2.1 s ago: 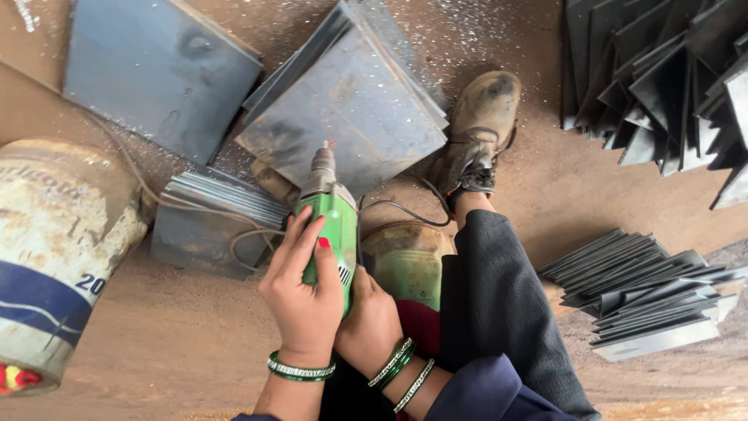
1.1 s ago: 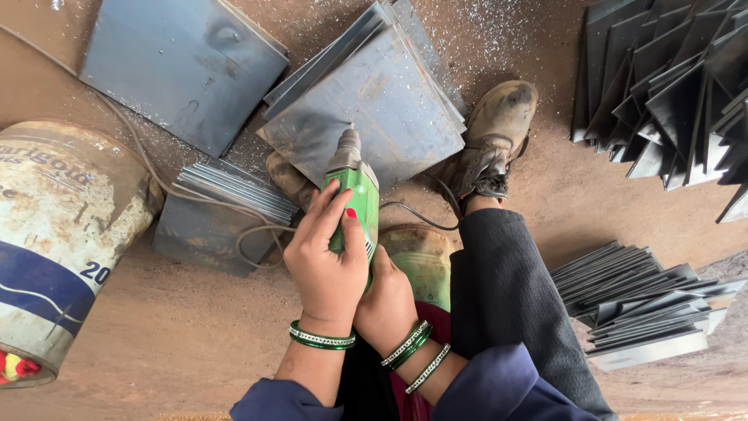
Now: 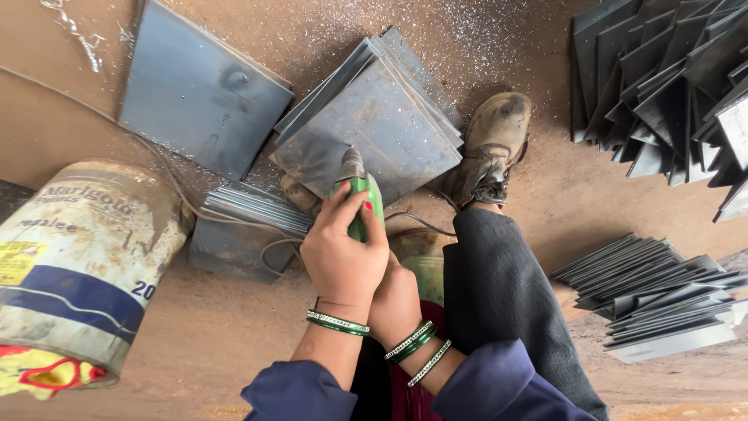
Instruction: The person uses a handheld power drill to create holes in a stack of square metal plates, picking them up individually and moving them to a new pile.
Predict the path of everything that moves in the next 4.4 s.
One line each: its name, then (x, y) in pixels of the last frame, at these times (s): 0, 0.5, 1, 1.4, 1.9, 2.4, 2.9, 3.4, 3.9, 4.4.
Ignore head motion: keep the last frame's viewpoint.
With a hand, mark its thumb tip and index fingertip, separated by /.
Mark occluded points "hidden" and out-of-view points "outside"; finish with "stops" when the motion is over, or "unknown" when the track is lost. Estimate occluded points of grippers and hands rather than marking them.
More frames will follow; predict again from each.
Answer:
green power drill: (356, 205) (358, 197) (358, 194) (358, 192) (373, 204) (371, 206) (373, 207) (372, 206) (372, 203) (360, 200)
left hand: (364, 206)/(360, 191) (359, 207)/(361, 187) (359, 206)/(362, 185) (362, 203)/(366, 184) (375, 215)/(377, 193) (372, 215)/(374, 193) (375, 214)/(376, 193) (377, 215)/(378, 194) (376, 215)/(374, 194) (361, 205)/(363, 186)
right hand: (339, 275)/(355, 251) (337, 275)/(361, 250) (337, 273)/(361, 249) (336, 267)/(353, 247) (345, 274)/(368, 249) (346, 274)/(368, 247) (346, 275)/(368, 253) (346, 275)/(368, 250) (352, 274)/(374, 252) (335, 270)/(362, 252)

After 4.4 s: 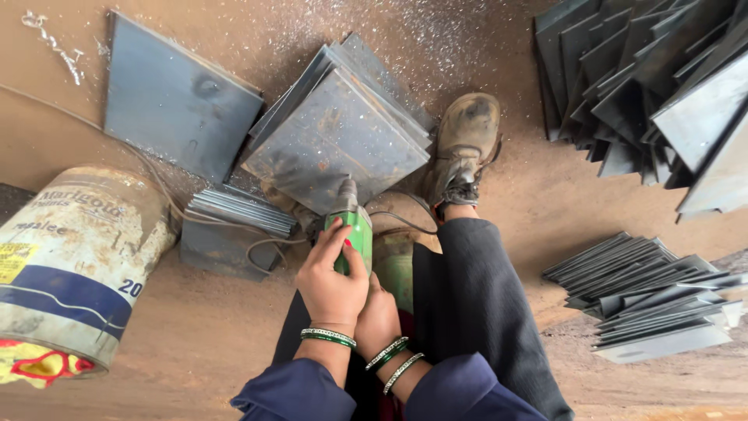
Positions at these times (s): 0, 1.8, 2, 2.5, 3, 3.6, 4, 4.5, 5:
green power drill: (349, 234) (391, 278) (385, 275) (384, 279) (380, 273) (377, 267) (374, 272) (370, 270) (370, 260)
square blue-grey metal plate with dark spot: (181, 101) (181, 101) (181, 101) (183, 142) (177, 170) (168, 219) (287, 201) (353, 111) (321, 110)
left hand: (347, 242)/(349, 224) (170, 119)/(146, 108) (191, 109)/(150, 95) (167, 103)/(160, 90) unknown
right hand: (332, 295)/(356, 276) (379, 334)/(399, 305) (375, 335)/(391, 310) (373, 336)/(395, 292) (365, 331)/(382, 302) (366, 319)/(379, 294) (374, 322)/(395, 293) (370, 320)/(393, 288) (368, 310)/(389, 276)

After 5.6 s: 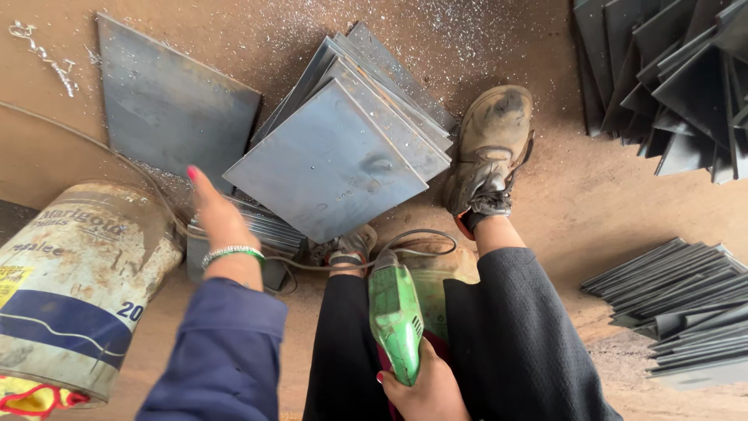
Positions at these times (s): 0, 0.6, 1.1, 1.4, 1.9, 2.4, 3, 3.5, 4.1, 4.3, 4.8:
green power drill: (395, 313) (394, 306) (397, 305) (401, 300) (413, 299) (412, 301) (354, 246) (348, 238) (359, 228) (358, 211) (363, 198)
square blue-grey metal plate with dark spot: (325, 160) (325, 160) (340, 139) (355, 143) (354, 136) (347, 129) (333, 156) stops
left hand: (203, 162)/(214, 164) (263, 191)/(279, 204) (297, 170)/(227, 161) (323, 158)/(254, 126) (464, 183)/(488, 138) (459, 160)/(490, 126) (358, 220)/(372, 229) (351, 207)/(368, 217) (351, 198)/(322, 172) (379, 220)/(356, 199) (377, 206)/(357, 195)
right hand: (382, 374)/(404, 332) (381, 366)/(402, 330) (380, 363)/(402, 329) (386, 355)/(401, 330) (393, 352)/(414, 313) (399, 359)/(422, 317) (358, 322)/(383, 275) (353, 310)/(378, 265) (344, 300)/(373, 264) (338, 297)/(364, 265) (334, 299)/(367, 259)

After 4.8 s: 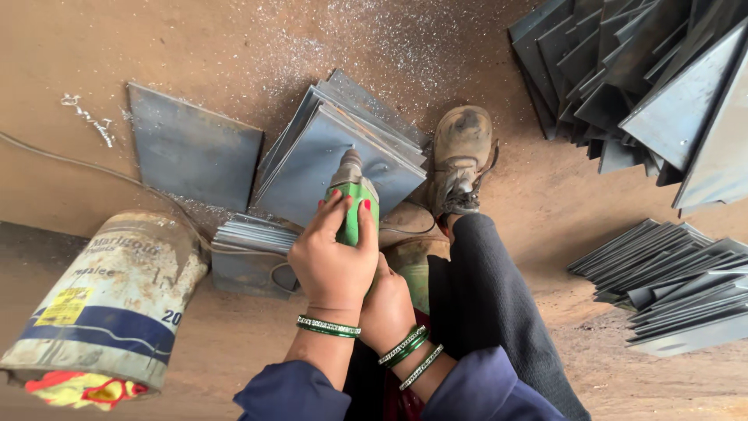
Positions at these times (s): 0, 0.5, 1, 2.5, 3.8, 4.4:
green power drill: (352, 201) (351, 203) (350, 194) (367, 186) (368, 189) (358, 188)
left hand: (363, 207)/(346, 199) (366, 204)/(349, 196) (371, 200)/(350, 192) (372, 206)/(369, 184) (373, 205)/(371, 184) (388, 197)/(375, 187)
right hand: (331, 290)/(359, 255) (329, 287)/(358, 249) (326, 285)/(355, 247) (332, 268)/(343, 244) (330, 270)/(340, 246) (348, 267)/(353, 254)

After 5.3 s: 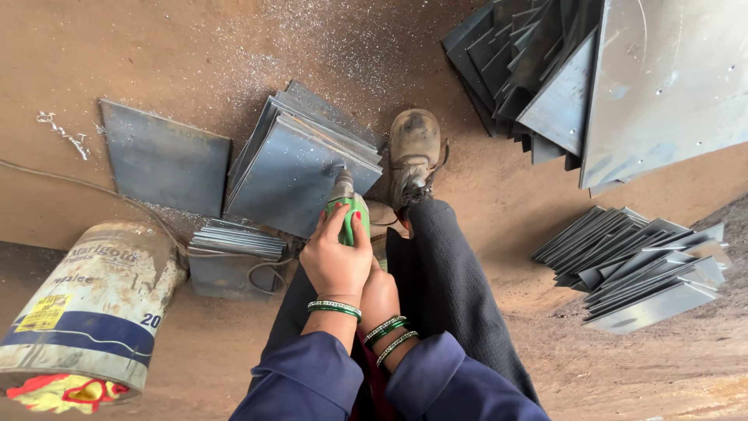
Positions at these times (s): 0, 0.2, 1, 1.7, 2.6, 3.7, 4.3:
green power drill: (346, 210) (343, 206) (326, 225) (326, 225) (327, 228) (323, 227) (324, 221)
left hand: (356, 215)/(348, 206) (354, 216)/(345, 204) (320, 228)/(317, 211) (319, 234)/(314, 216) (321, 236)/(317, 219) (320, 226)/(313, 224) (321, 224)/(315, 221)
right hand: (346, 274)/(357, 259) (350, 271)/(355, 260) (319, 287)/(337, 264) (323, 284)/(341, 264) (324, 288)/(343, 265) (332, 281)/(341, 264) (330, 278)/(343, 265)

